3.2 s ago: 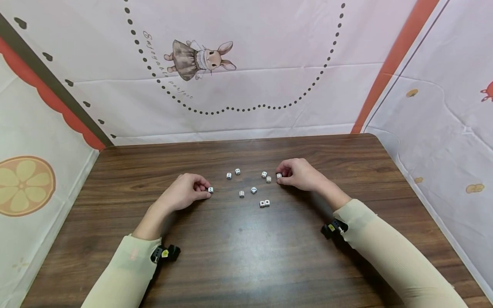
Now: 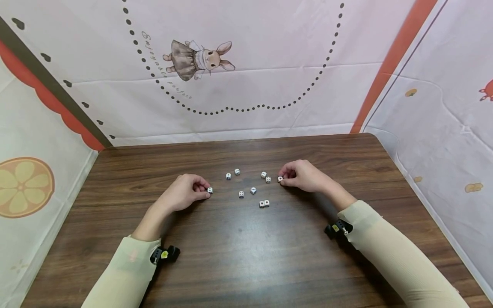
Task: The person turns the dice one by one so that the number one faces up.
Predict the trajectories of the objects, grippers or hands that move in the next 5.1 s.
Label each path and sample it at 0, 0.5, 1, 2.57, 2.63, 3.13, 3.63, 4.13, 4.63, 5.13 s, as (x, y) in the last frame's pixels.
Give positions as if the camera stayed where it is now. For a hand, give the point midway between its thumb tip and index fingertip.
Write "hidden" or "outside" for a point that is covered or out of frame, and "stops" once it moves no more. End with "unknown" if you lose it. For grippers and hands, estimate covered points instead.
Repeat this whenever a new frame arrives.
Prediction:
small white die: (280, 179) (280, 179) (280, 180) (272, 202) stops
small white die: (268, 179) (268, 179) (268, 179) (268, 179) (268, 179) (268, 179) (268, 179) (268, 179) (269, 179) (276, 173)
right hand: (278, 181) (278, 181) (278, 181) (271, 204) (271, 205) (270, 205) (272, 198) (267, 182) (267, 180) (274, 175)

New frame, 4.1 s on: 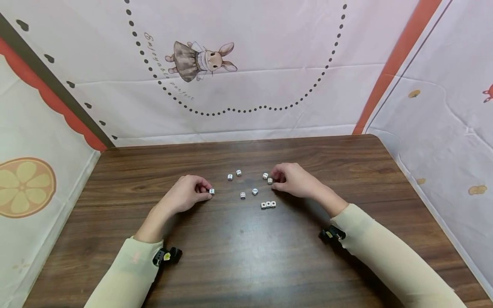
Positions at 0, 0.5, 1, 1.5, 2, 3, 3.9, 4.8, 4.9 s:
small white die: (270, 181) (271, 180) (278, 174) (279, 174) (277, 175) (279, 177) stops
right hand: (269, 183) (269, 181) (276, 176) (276, 176) (275, 176) (277, 179) stops

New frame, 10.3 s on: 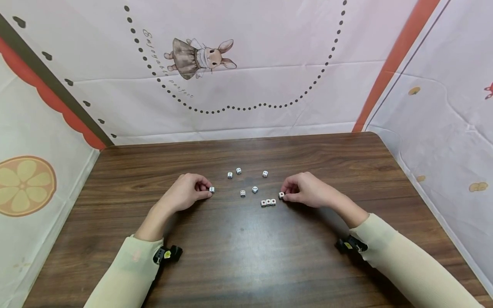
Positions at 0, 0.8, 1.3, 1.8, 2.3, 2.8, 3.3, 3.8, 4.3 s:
right hand: (281, 197) (278, 204) (278, 205) (278, 203) (275, 182) (266, 171) (261, 175) (262, 175) (266, 172)

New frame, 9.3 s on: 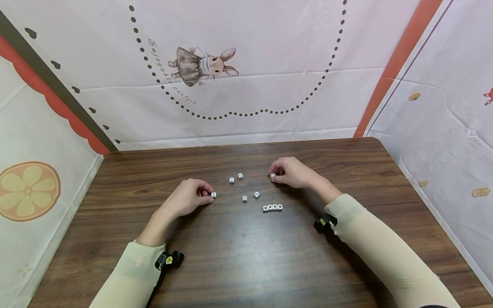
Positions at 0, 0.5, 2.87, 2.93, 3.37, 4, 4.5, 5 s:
small white die: (273, 176) (272, 174) (273, 177) (273, 177) (273, 177) (274, 177) (277, 180) (283, 188)
right hand: (268, 178) (269, 176) (269, 178) (270, 179) (271, 180) (272, 179) (276, 183) (282, 191)

